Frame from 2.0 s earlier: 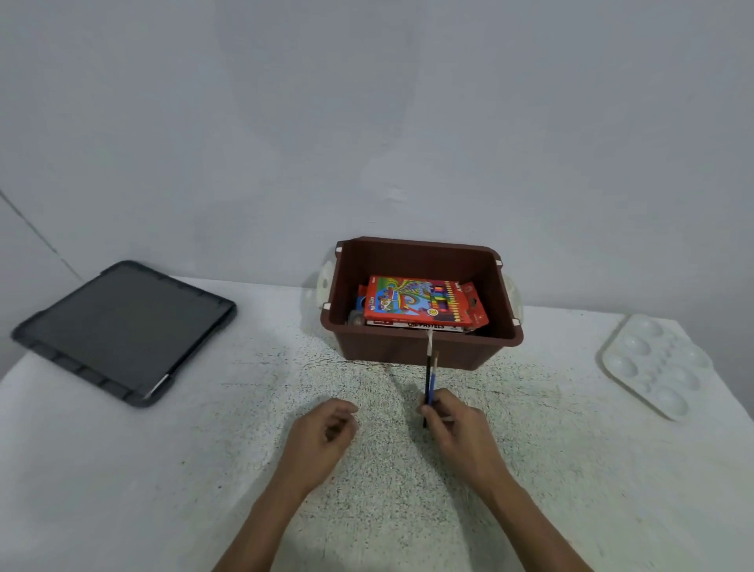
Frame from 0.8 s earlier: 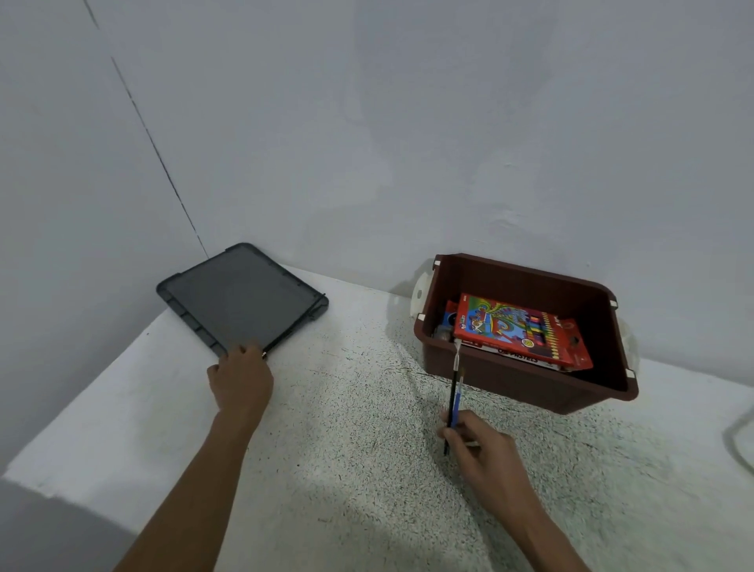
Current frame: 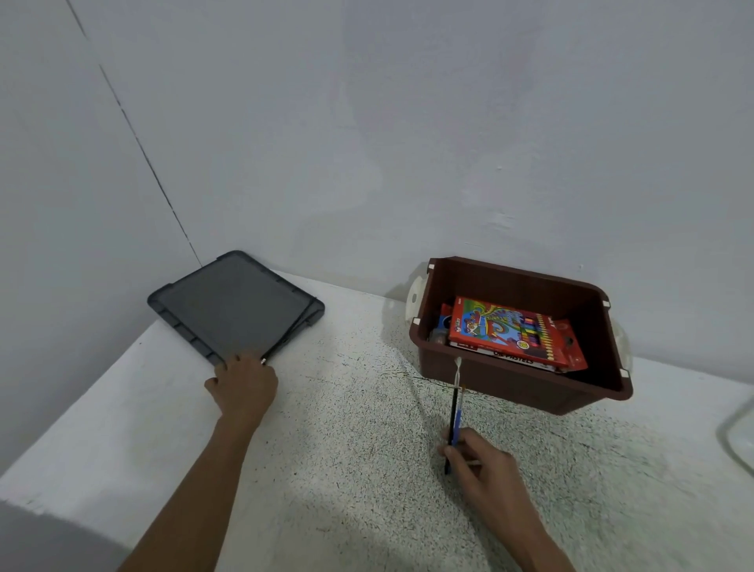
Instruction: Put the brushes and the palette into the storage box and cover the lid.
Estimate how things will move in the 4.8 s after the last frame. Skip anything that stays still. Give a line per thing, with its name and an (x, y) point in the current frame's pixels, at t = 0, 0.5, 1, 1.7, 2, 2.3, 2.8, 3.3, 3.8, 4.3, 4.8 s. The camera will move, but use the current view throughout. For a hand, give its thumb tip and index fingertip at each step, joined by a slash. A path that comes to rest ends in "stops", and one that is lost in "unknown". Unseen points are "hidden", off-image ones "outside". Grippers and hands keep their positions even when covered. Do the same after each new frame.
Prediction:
bunch of blue and black paintbrushes: (455, 414) (450, 407) (455, 416) (471, 442) (491, 427) (505, 400) (534, 292) (515, 325) (508, 435) (511, 413) (495, 401)
thin black paintbrush: (286, 333) (329, 335) (449, 415) hidden hidden hidden hidden hidden hidden hidden hidden
brown storage box: (520, 334) (520, 334) (520, 334) (520, 334) (520, 334) (520, 334) (520, 334) (512, 336) (502, 417) (493, 439) (493, 439)
left hand: (256, 370)/(251, 372) (317, 325)/(317, 320) (446, 388)/(451, 387) (488, 428)/(495, 419) (451, 408)/(451, 399) (423, 428)/(427, 421) (437, 389)/(438, 383) (453, 353)/(450, 354) (442, 449)/(411, 465) (473, 407)/(477, 372) (478, 416)/(478, 388)
right hand: (447, 454)/(443, 453) (445, 442)/(438, 443) (451, 448)/(442, 444) (456, 451)/(451, 450) (474, 448)/(466, 443) (490, 419)/(482, 417) (552, 305)/(557, 306) (549, 358)/(539, 341) (560, 476)/(533, 433) (533, 454)/(539, 410) (512, 423)/(510, 396)

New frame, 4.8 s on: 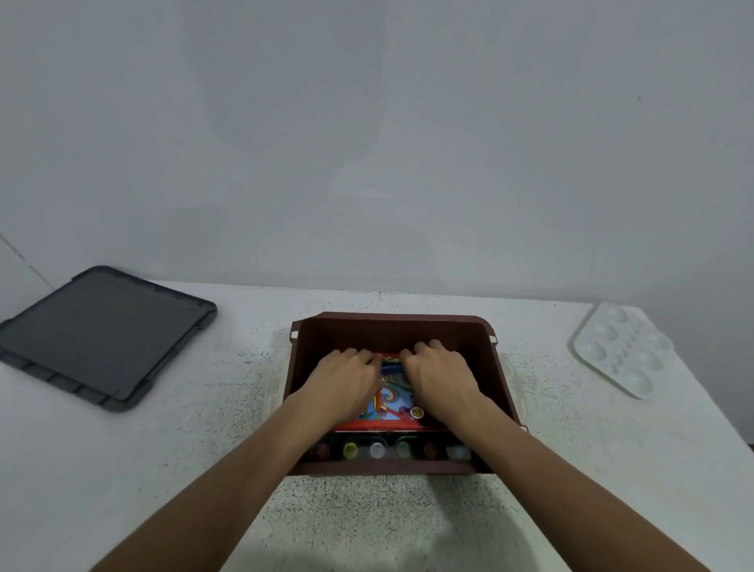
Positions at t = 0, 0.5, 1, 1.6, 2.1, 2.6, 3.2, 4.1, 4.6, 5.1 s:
white paint palette: (622, 348) (622, 348) (622, 348) (622, 348) (622, 348) (618, 347) (549, 323) (408, 393) (399, 395) (399, 395)
left hand: (380, 377)/(378, 352) (382, 368)/(384, 341) (399, 365)/(399, 346) (592, 330)/(589, 325) (600, 351)/(574, 329) (587, 338)/(581, 325) (505, 277)/(512, 278) (377, 416)/(383, 381) (377, 434)/(374, 380) (358, 365)/(357, 339)
right hand: (409, 376)/(406, 353) (405, 397)/(406, 361) (422, 369)/(416, 351) (640, 343)/(625, 328) (683, 378)/(679, 366) (680, 370)/(681, 363) (627, 320)/(610, 318) (460, 419)/(431, 383) (428, 431)/(421, 379) (394, 363)/(393, 336)

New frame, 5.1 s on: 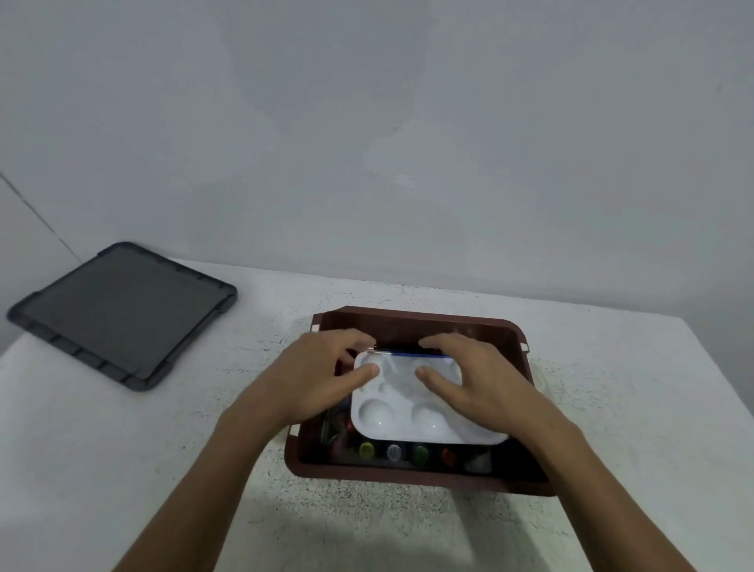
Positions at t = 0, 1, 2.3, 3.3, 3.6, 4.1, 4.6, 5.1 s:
white paint palette: (418, 397) (468, 366) (468, 366) hidden hidden hidden hidden hidden
gray box lid: (124, 314) (106, 310) (413, 350) (428, 404) stops
left hand: (379, 368)/(379, 339) (113, 343)/(83, 349) (307, 293)/(311, 271) (436, 344)/(422, 296) (507, 383)/(477, 312) (503, 381)/(477, 310) (504, 379)/(477, 311) (436, 360)/(418, 302)
right hand: (417, 368)/(417, 337) (200, 296)/(222, 280) (528, 342)/(525, 321) (528, 402)/(514, 377) (527, 394)/(532, 390) (522, 407)/(537, 406) (535, 392)/(539, 408) (530, 396)/(530, 360)

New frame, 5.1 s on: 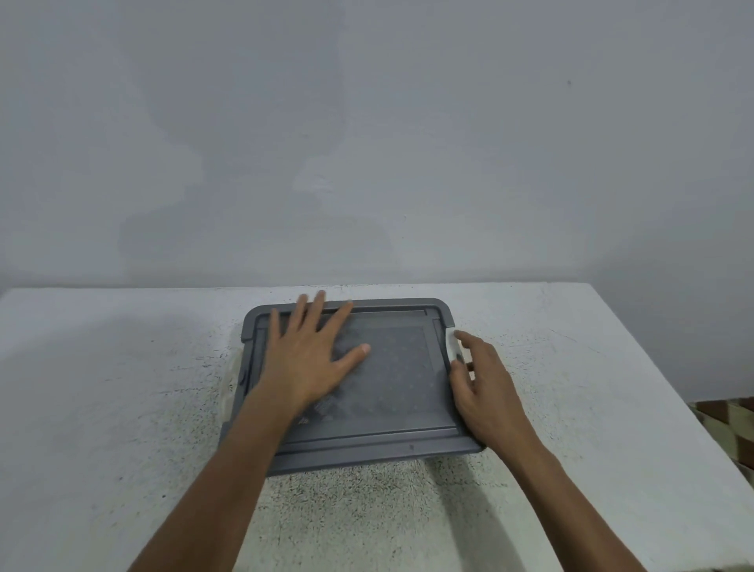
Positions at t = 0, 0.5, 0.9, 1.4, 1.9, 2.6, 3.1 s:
gray box lid: (351, 383) (351, 383) (351, 383) (351, 383) (351, 383) (350, 359) (360, 277)
left hand: (365, 343)/(347, 294) (279, 359)/(217, 340) (212, 363)/(251, 375) (261, 372)/(263, 365) (263, 371)/(241, 345) (350, 388)/(327, 334) (362, 292)/(344, 265)
right hand: (454, 363)/(452, 332) (337, 337)/(346, 294) (321, 349)/(330, 300) (321, 350)/(330, 300) (325, 347)/(335, 304) (386, 389)/(407, 355) (397, 297)/(408, 276)

